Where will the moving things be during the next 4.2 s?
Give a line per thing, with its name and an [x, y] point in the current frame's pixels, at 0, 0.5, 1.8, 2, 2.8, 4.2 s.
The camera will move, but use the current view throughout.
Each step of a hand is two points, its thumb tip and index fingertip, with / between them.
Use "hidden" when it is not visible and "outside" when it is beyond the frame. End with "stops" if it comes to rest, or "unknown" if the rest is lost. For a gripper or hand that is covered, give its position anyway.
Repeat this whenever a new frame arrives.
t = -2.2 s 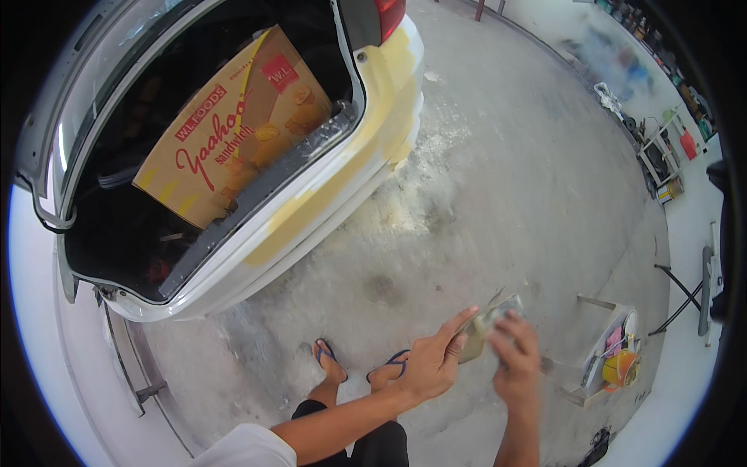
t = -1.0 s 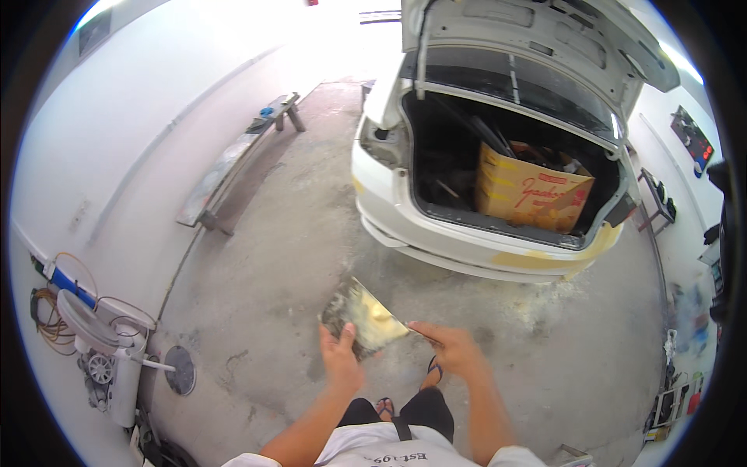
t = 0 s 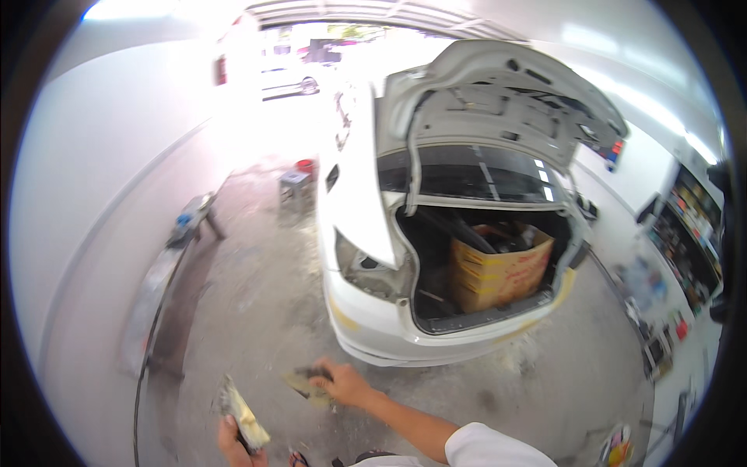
large metal putty plate with yellow filler: [243, 416] [232, 367] [561, 219] [559, 196] [590, 110] [584, 116]
metal filler spreader with dark grip: [308, 383] [271, 365] [588, 287] [623, 230] [604, 109] [609, 116]
left hand: [231, 416]/[238, 411] [213, 360]/[212, 342] [556, 223]/[545, 209] [553, 189]/[545, 180] [594, 98]/[585, 75] [586, 99]/[582, 88]
right hand: [316, 382]/[312, 366] [274, 376]/[276, 356] [608, 292]/[595, 277] [633, 238]/[627, 223] [595, 111]/[602, 103] [599, 121]/[606, 112]

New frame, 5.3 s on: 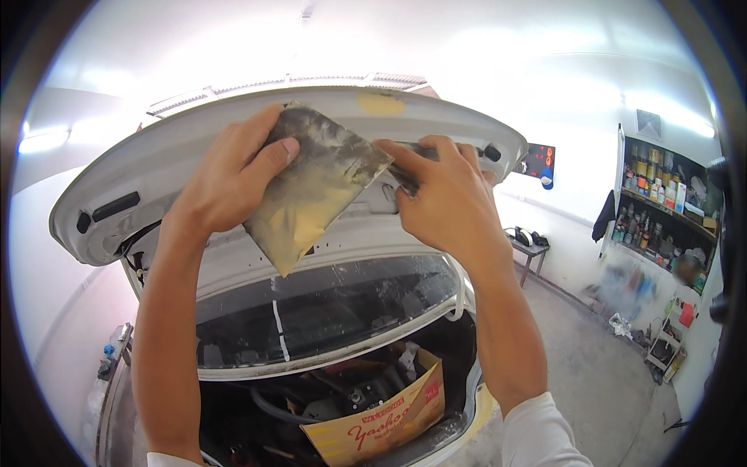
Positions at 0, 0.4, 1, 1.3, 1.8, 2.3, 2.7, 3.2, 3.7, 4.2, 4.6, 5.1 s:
large metal putty plate with yellow filler: [310, 187] [312, 187] [312, 186] [311, 186] [314, 189] [312, 188] [314, 191] [315, 190] [316, 182] [393, 409] [455, 422] [434, 422]
metal filler spreader with dark grip: [406, 167] [401, 122] [398, 123] [417, 136] [401, 126] [401, 148] [402, 125] [395, 122] [444, 203] [438, 428] [496, 409] [506, 388]
left hand: [289, 144]/[282, 126] [292, 145]/[286, 128] [290, 146]/[275, 118] [293, 146]/[281, 117] [293, 149]/[280, 119] [292, 152]/[285, 123] [294, 152]/[287, 120] [298, 156]/[287, 119] [287, 139]/[274, 115] [380, 414]/[378, 400] [445, 429]/[435, 416] [417, 432]/[414, 412]
right hand: [410, 195]/[386, 142] [393, 161]/[370, 107] [393, 172]/[373, 120] [420, 178]/[391, 120] [398, 163]/[402, 109] [403, 183]/[403, 130] [417, 160]/[383, 109] [393, 152]/[370, 107] [468, 227]/[432, 182] [450, 447]/[431, 447] [502, 399]/[504, 389] [504, 418]/[497, 403]

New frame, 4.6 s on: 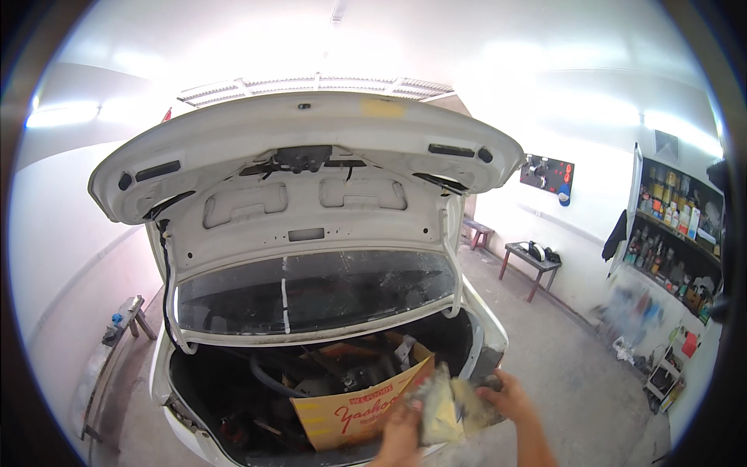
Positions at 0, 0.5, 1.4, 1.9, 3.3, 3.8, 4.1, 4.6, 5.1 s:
large metal putty plate with yellow filler: [433, 407] [409, 397] [372, 379] [360, 386] [375, 443] outside outside outside outside
metal filler spreader with dark grip: [475, 402] [482, 376] [439, 382] [437, 402] [437, 439] outside outside outside outside
left hand: [422, 411]/[416, 400] [392, 405]/[391, 384] [349, 398]/[334, 379] [336, 384]/[335, 374] [361, 446]/[350, 433] outside outside outside outside
right hand: [482, 391]/[486, 383] [478, 407]/[472, 389] [447, 411]/[428, 396] [447, 414]/[431, 400] [433, 461]/[429, 448] outside outside outside outside

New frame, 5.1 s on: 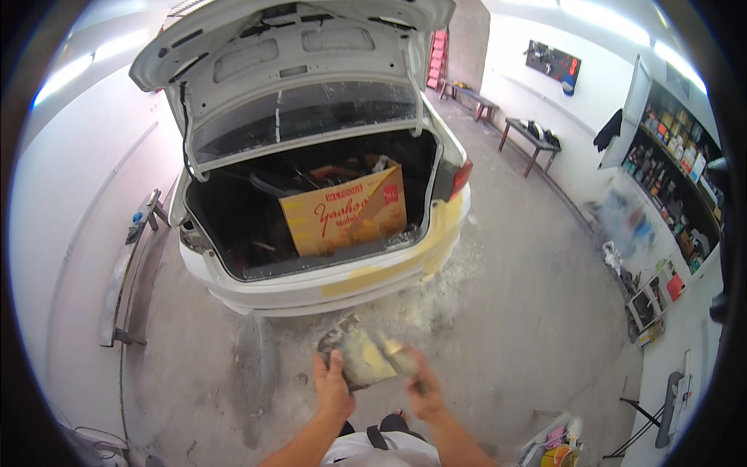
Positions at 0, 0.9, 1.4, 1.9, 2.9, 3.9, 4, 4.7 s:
large metal putty plate with yellow filler: [356, 353] [318, 345] [404, 330] [391, 284] [400, 275] [383, 252] [383, 253] [373, 244]
metal filler spreader with dark grip: [400, 357] [386, 363] [385, 310] [384, 268] [393, 265] [384, 250] [384, 250] [376, 238]
left hand: [331, 347]/[324, 334] [310, 351]/[301, 338] [391, 327]/[390, 324] [387, 273]/[379, 276] [399, 262]/[387, 270] [384, 241]/[377, 248] [383, 241]/[377, 249] [375, 231]/[367, 238]
right hand: [402, 377]/[404, 356] [397, 366]/[396, 346] [399, 341]/[395, 339] [435, 213]/[449, 202] [443, 204]/[430, 208] [427, 203]/[441, 201] [426, 204]/[440, 202] [442, 178]/[463, 174]

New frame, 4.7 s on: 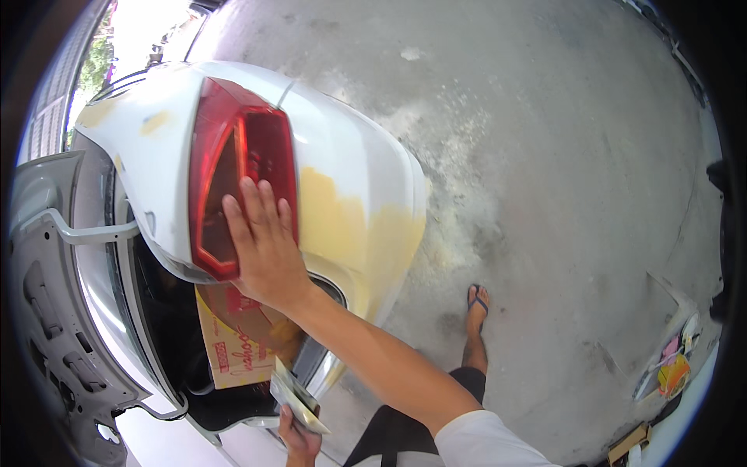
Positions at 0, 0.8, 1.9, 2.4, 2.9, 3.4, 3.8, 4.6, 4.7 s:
large metal putty plate with yellow filler: [298, 405] [324, 426] [318, 417] [306, 385] [374, 386] [549, 417] [518, 439] [293, 396] [297, 393]
metal filler spreader with dark grip: [294, 383] [319, 405] [308, 393] [309, 365] [382, 373] [557, 390] [519, 413] [292, 371] [297, 369]
black and gray sanding block: [643, 384] [643, 384] [643, 384] [643, 384] [643, 384] [638, 372] [652, 382] [328, 241] [330, 242]
left hand: [280, 405]/[288, 392] [305, 426]/[317, 415] [302, 420]/[312, 404] [302, 391]/[308, 364] [382, 400]/[380, 379] [548, 418]/[548, 399] [505, 446]/[509, 423] [278, 391]/[287, 380] [283, 389]/[293, 380]
right hand: [228, 252]/[233, 192] [306, 252]/[309, 204] [307, 275]/[310, 223] [507, 340]/[511, 341] [616, 417]/[620, 417] [630, 382]/[636, 377] [646, 380]/[657, 368] [320, 267]/[314, 226] [327, 270]/[318, 227]

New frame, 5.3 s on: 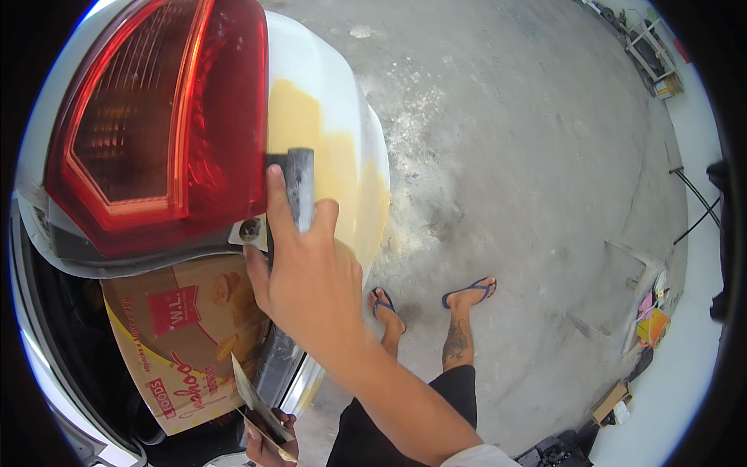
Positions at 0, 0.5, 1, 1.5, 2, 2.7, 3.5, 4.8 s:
large metal putty plate with yellow filler: [266, 434] [268, 437] [268, 434] [269, 436] [258, 435] [265, 440] [275, 436] [262, 409]
metal filler spreader with dark grip: [257, 399] [260, 402] [260, 403] [261, 401] [256, 400] [258, 403] [267, 398] [267, 381]
black and gray sanding block: [292, 198] [291, 182] [338, 145] [296, 218] [283, 215] [343, 126] [317, 197] [447, 287]
left hand: [245, 428]/[256, 410] [249, 427]/[260, 421] [248, 432]/[259, 409] [252, 427]/[265, 423] [247, 425]/[258, 429] [250, 428]/[262, 432] [256, 426]/[268, 428] [264, 424]/[266, 399]
right hand: [256, 255]/[286, 170] [255, 263]/[284, 176] [328, 206]/[333, 126] [271, 278]/[290, 201] [264, 265]/[285, 188] [317, 203]/[343, 119] [279, 245]/[302, 174] [440, 317]/[449, 273]

